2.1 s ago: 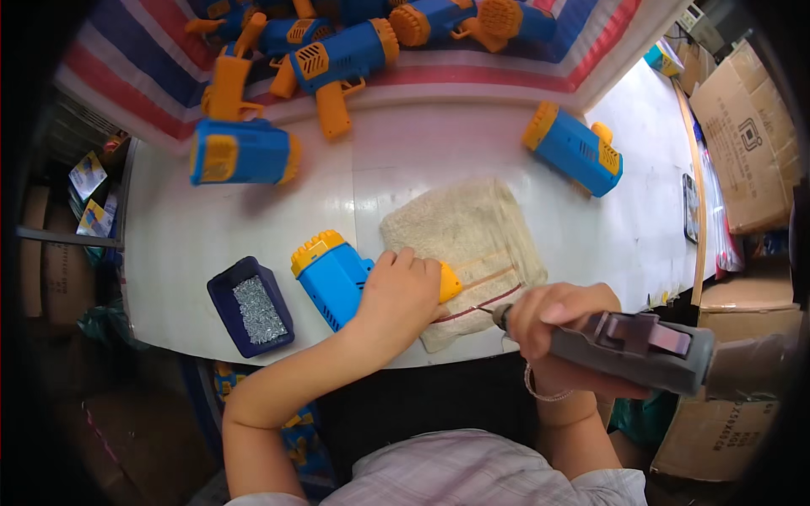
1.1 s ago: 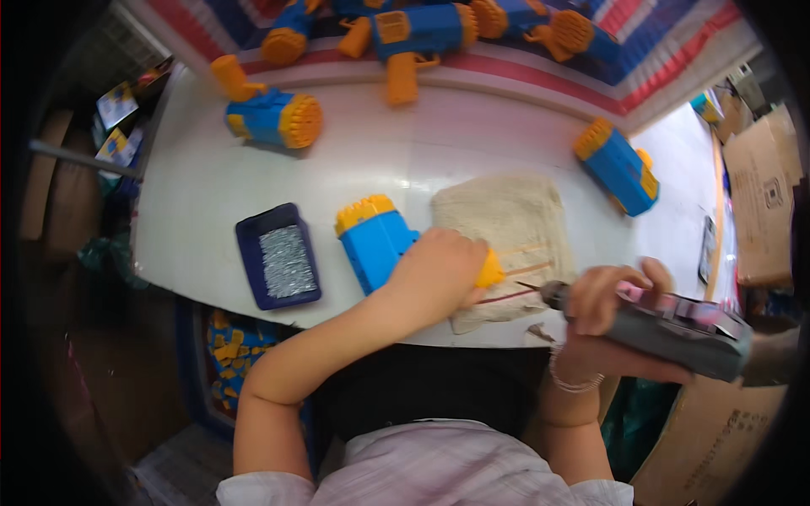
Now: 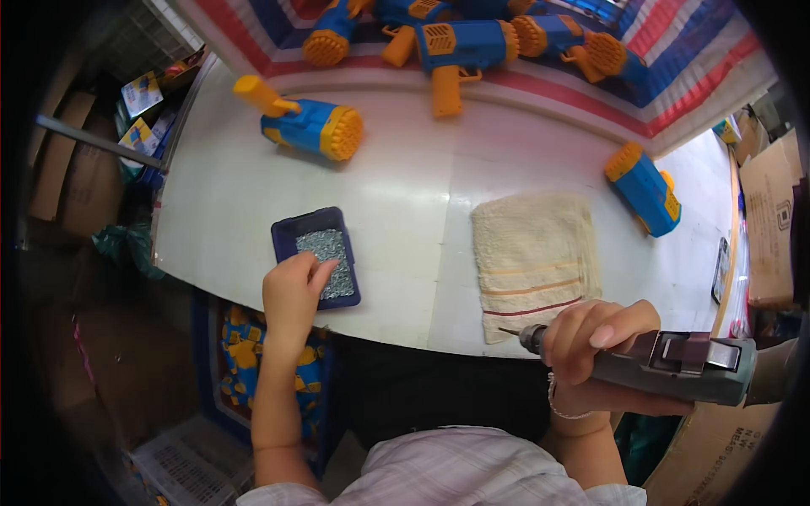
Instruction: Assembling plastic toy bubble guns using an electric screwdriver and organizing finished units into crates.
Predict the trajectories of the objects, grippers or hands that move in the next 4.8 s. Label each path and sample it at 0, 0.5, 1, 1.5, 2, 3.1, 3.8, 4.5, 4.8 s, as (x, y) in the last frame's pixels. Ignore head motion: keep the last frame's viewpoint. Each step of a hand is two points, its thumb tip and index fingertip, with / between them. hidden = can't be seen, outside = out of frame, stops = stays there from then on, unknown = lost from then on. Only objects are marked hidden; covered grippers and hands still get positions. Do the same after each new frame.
gray electric screwdriver: (652, 362) (662, 375) (667, 366) (658, 355) (628, 335) (651, 340) (651, 376) (677, 352) (676, 351)
blue and orange bubble gun: (310, 128) (310, 128) (313, 128) (421, 241) (433, 241) hidden hidden hidden hidden
left hand: (329, 266)/(319, 274) (484, 323)/(488, 326) (281, 106)/(270, 89) (489, 288)/(505, 253) (502, 291)/(511, 258) (339, 278)/(338, 267) (491, 330)/(489, 320) (479, 172)/(504, 141) (458, 136)/(473, 127)
right hand: (696, 418)/(600, 340) (698, 426)/(642, 364) (701, 408)/(639, 342) (669, 391)/(623, 317) (633, 335)/(583, 309) (692, 386)/(628, 287) (688, 424)/(616, 353) (673, 348)/(631, 324) (696, 401)/(630, 316)

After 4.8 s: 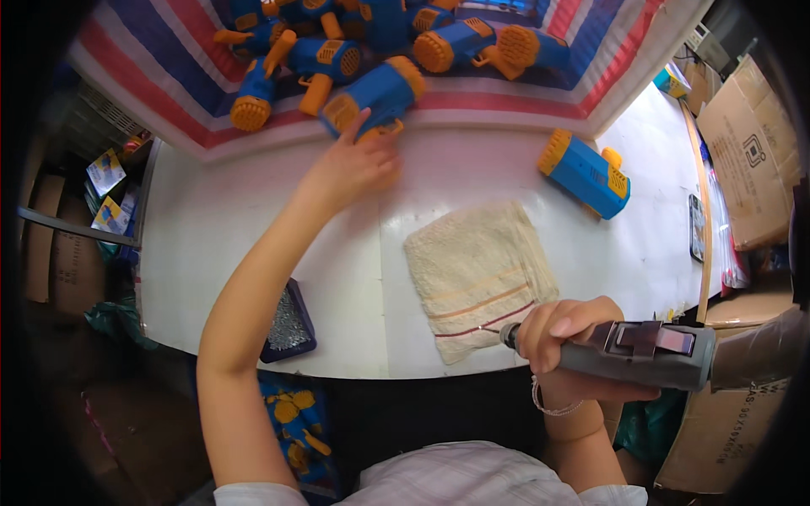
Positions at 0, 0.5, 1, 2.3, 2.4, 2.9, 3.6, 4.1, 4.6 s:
gray electric screwdriver: (620, 354) (581, 336) (566, 318) (591, 378) (597, 383) (631, 377) (703, 341) (679, 355) (596, 319)
blue and orange bubble gun: (373, 99) (356, 291) (359, 291) hidden hidden hidden hidden hidden hidden
blue and orange bubble gun: (586, 175) (586, 175) (586, 175) (586, 175) (586, 175) (586, 175) (593, 176) (438, 268) (387, 324)
left hand: (382, 174)/(396, 162) (458, 316)/(452, 271) (463, 312)/(453, 280) (310, 320)/(303, 321) (330, 322)/(327, 320) (483, 352)/(481, 343) (589, 229)/(601, 190) (441, 284)/(479, 268) (391, 343)/(416, 327)
right hand: (661, 399)/(554, 329) (593, 342)/(521, 303) (609, 362)/(512, 294) (653, 421)/(526, 363) (656, 427)/(537, 369) (679, 420)/(581, 369) (722, 368)/(662, 327) (704, 393)/(637, 330) (527, 299)/(530, 289)

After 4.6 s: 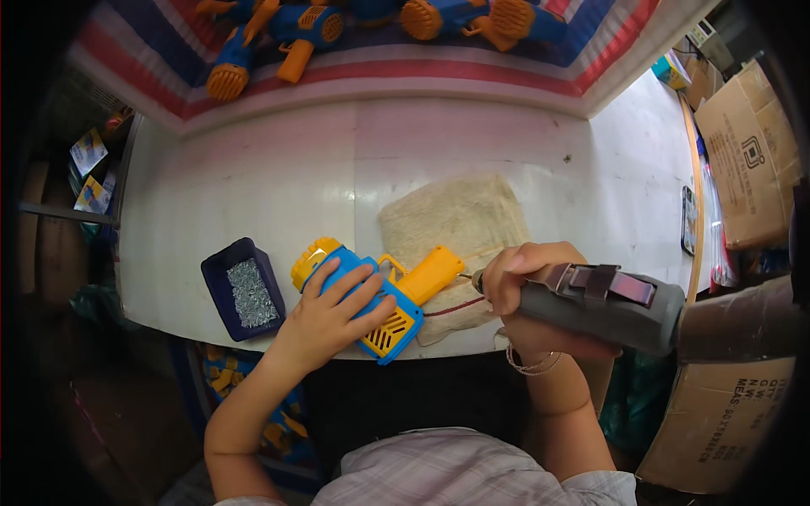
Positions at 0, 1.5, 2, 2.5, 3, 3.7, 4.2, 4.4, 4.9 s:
gray electric screwdriver: (585, 305) (643, 61) stops
blue and orange bubble gun: outside outside outside outside outside outside (246, 24) (229, 37) (335, 265)
blue and orange bubble gun: (306, 25) (306, 25) (306, 25) (306, 25) (306, 25) (290, 93) (291, 152) (279, 173) (256, 160)
blue and orange bubble gun: outside outside outside outside outside (390, 12) (388, 83) (356, 110) (299, 112)
blue and orange bubble gun: hidden outside outside outside outside outside outside (413, 24) (411, 136)
blue and orange bubble gun: (233, 65) (233, 65) (233, 65) (233, 65) (233, 65) (211, 100) (215, 116) (206, 129) (181, 140)
blue and orange bubble gun: hidden outside outside outside outside (281, 44) (278, 97) (268, 116) (215, 117)
blue and orange bubble gun: outside outside outside outside outside outside (312, 25) (300, 36) (294, 48)
blue and orange bubble gun: outside outside outside outside outside (443, 22) (451, 86) (440, 109) (449, 107)
blue and orange bubble gun: (440, 15) (440, 15) (440, 15) (440, 15) (440, 15) (473, 29) (514, 57) (546, 73) (512, 120)
blue and orange bubble gun: (246, 1) (246, 1) (246, 1) (246, 1) outside (206, 2) (179, 58) stops
blue and orange bubble gun: hidden outside outside outside outside outside outside (351, 2) (364, 5)
left hand: (362, 320)/(388, 303) (206, 65)/(196, 57) outside outside outside outside (251, 31)/(234, 18) (232, 54)/(205, 28) (338, 271)/(298, 231)
right hand: (508, 278)/(511, 267) (524, 7)/outside outside outside outside outside (475, 27)/(468, 4) (486, 41)/(470, 18) (508, 32)/(542, 21)

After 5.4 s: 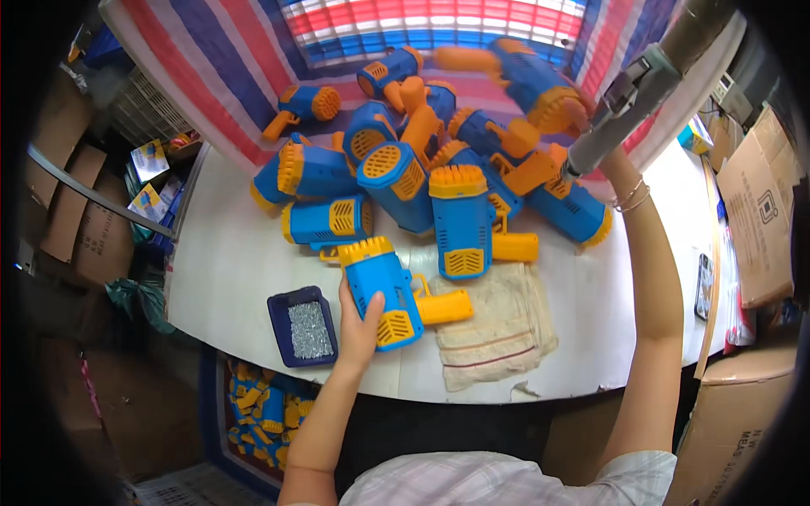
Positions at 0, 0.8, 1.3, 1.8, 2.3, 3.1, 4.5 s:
gray electric screwdriver: (623, 111) (669, 347) (625, 416) (606, 450) (601, 455) (587, 414) (604, 396)
blue and orange bubble gun: (381, 293) (422, 316) (422, 316) (422, 316) (422, 316) (420, 308) hidden
blue and orange bubble gun: (534, 82) (524, 103) stops
left hand: (386, 290)/(363, 267) (336, 305)/(334, 295) (326, 320)/(320, 317) (444, 387)/(439, 383) (481, 402)/(482, 391) (470, 352)/(485, 325) (334, 325)/(333, 315)
right hand: (588, 116)/(591, 88) (654, 392)/(624, 348) (639, 463)/(581, 401) (635, 494)/(558, 434) (615, 503)/(547, 437) (586, 440)/(547, 378) (630, 451)/(560, 364)

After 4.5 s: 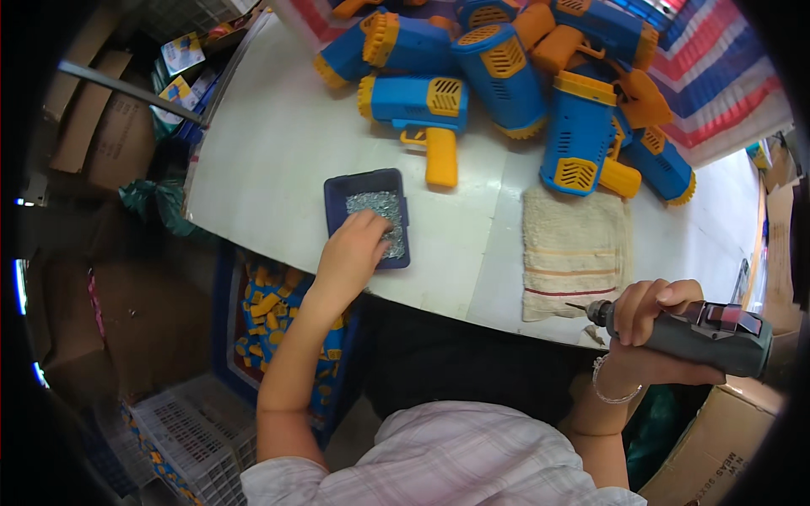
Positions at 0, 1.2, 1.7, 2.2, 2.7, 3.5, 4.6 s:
gray electric screwdriver: (690, 334) (707, 359) (717, 369) (719, 376) (712, 367) (681, 308) (680, 341)
blue and orange bubble gun: (577, 133) (577, 133) (577, 133) (577, 133) (511, 186) (494, 229) hidden
left hand: (382, 240)/(383, 227) (554, 317)/(560, 307) (579, 321)/(589, 309) (597, 314)/(619, 289) (580, 248)/(592, 212) (560, 282)/(559, 254) (376, 236)/(378, 227)
right hand: (720, 388)/(669, 289) (703, 352)/(670, 344) (725, 391)/(697, 348) (724, 430)/(699, 353) (717, 421)/(693, 332) (695, 368)/(650, 277) (715, 394)/(656, 305)

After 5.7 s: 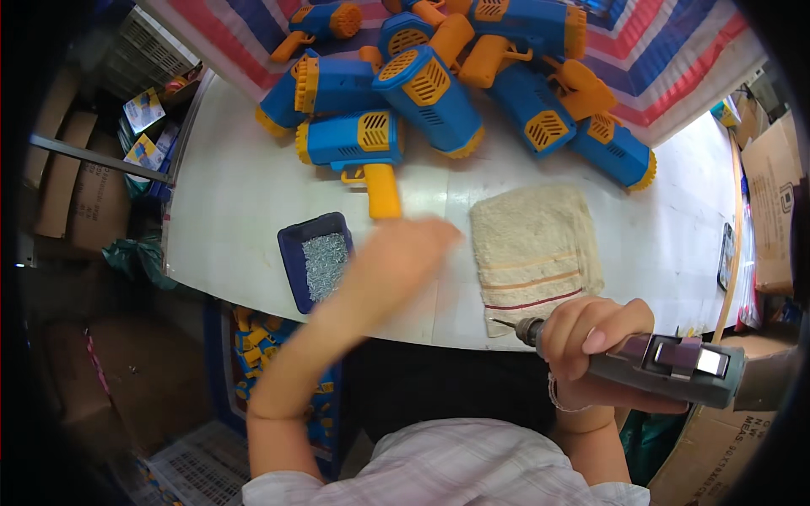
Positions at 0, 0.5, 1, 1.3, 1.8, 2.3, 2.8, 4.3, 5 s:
gray electric screwdriver: (639, 362) (670, 360) (640, 314) (626, 287) (690, 294) (639, 323) (635, 342) (671, 343) (631, 321)
blue and orange bubble gun: (351, 139) (408, 207) (409, 250) (410, 248) (431, 360) hidden hidden hidden hidden
blue and orange bubble gun: (429, 101) (429, 101) (429, 101) (429, 101) (429, 101) (429, 101) (429, 101) (430, 107) (401, 238)
left hand: (440, 275)/(452, 250) (480, 227)/(484, 209) (490, 281)/(496, 250) (492, 278)/(500, 247) (508, 360)/(511, 292) (300, 310)/(295, 290) (321, 273)/(317, 266) (429, 69)/(407, 50) (475, 271)/(484, 240)
right hand: (688, 408)/(596, 349) (699, 413)/(638, 327) (659, 372)/(591, 270) (651, 350)/(577, 263) (726, 347)/(684, 217) (695, 377)/(613, 250) (689, 399)/(591, 302) (699, 393)/(628, 318) (652, 378)/(562, 269)

